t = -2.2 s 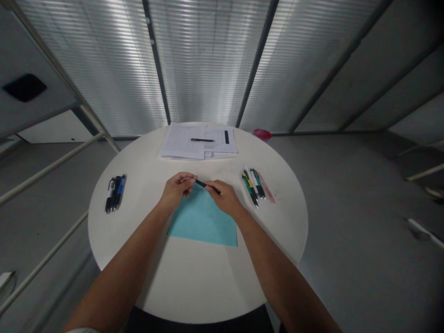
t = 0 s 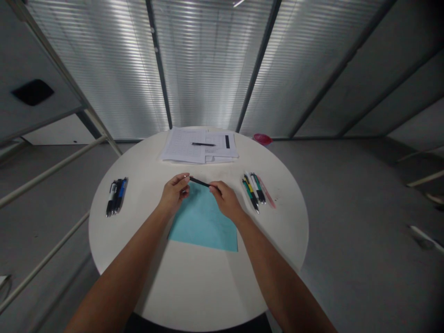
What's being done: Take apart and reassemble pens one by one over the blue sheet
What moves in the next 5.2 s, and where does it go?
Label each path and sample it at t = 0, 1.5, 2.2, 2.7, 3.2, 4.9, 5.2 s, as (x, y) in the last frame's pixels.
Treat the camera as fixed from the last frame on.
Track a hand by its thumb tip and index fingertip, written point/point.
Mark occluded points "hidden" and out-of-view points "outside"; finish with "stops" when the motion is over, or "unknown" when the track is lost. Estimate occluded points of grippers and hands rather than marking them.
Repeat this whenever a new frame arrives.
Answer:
black pen: (204, 184) (218, 183) (232, 185) (230, 187) (229, 193) (229, 183) (238, 177)
light blue paper sheet: (205, 220) (205, 220) (206, 212) stops
left hand: (190, 179)/(189, 175) (200, 192)/(200, 184) (195, 197)/(196, 190) stops
right hand: (212, 188)/(208, 186) (243, 172)/(225, 181) (248, 171)/(242, 181) (217, 183)/(219, 184) (219, 193)/(217, 199) (224, 182)/(229, 170) (237, 186)/(232, 175)

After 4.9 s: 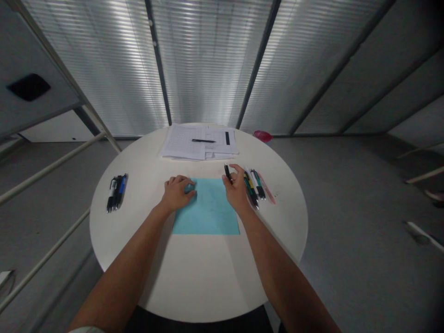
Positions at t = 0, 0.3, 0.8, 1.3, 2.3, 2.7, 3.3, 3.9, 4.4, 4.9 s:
black pen: (230, 179) (238, 173) (243, 179) (244, 181) (239, 182) (243, 180) (246, 183) stops
blue pen with black grip: (123, 188) (123, 188) (123, 188) (123, 188) (123, 187) (139, 182) (163, 175) (203, 187) (205, 176) (207, 176)
left hand: (194, 192)/(194, 185) (194, 191)/(195, 185) (194, 192)/(194, 185) (193, 192)/(194, 185) (147, 182)/(138, 182) (136, 183)/(132, 181) (164, 174)/(167, 169) (200, 188)/(204, 187) (186, 174)/(186, 176) (188, 177)/(187, 175)
right hand: (225, 177)/(229, 166) (237, 182)/(232, 171) (243, 183)/(239, 178) (243, 183)/(240, 179) (221, 187)/(215, 185) (229, 183)/(225, 180) (228, 184)/(225, 180) (211, 184)/(209, 184) (224, 175)/(221, 175) (226, 173)/(224, 175)

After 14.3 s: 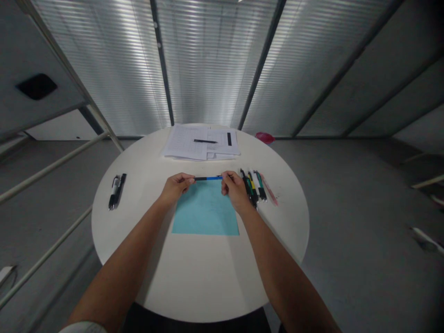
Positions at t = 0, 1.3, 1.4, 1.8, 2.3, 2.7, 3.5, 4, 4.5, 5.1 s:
blue pen with black grip: (212, 178) (226, 178) (227, 178) (229, 179) (231, 180) (232, 175) (221, 177) stops
thin ink refill: hidden (195, 174) (196, 174) (196, 176) (197, 177) (197, 177) (198, 178) (203, 180) (210, 175) (210, 181)
left hand: (195, 180)/(194, 181) (185, 177)/(183, 174) (186, 177)/(184, 175) (187, 178)/(185, 175) (187, 178)/(186, 176) (186, 178)/(185, 176) (188, 179)/(187, 176) (192, 181)/(190, 179) (188, 179)/(187, 176) (196, 183)/(194, 180)

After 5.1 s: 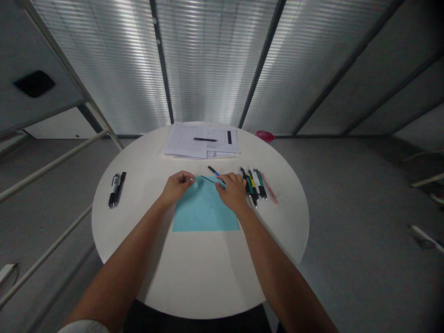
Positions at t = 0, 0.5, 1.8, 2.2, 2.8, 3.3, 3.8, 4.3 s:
blue pen with black grip: (219, 176) (219, 176) (219, 176) (220, 176) (229, 166) (227, 179) (223, 182) (220, 183)
small metal pen tip: (192, 179) (189, 184) (189, 190) stops
left hand: (196, 181)/(194, 179) (198, 185)/(198, 184) (182, 174)/(182, 169) (183, 175)/(183, 170) (184, 175)/(183, 171) (184, 175)/(184, 172) (186, 176)/(186, 172) (205, 190)/(206, 185)
right hand: (217, 183)/(217, 178) (210, 186)/(209, 185) (230, 174)/(229, 171) (226, 181)/(224, 174) (227, 175)/(226, 168) (227, 181)/(221, 176) (220, 183)/(220, 182) (213, 181)/(212, 177)

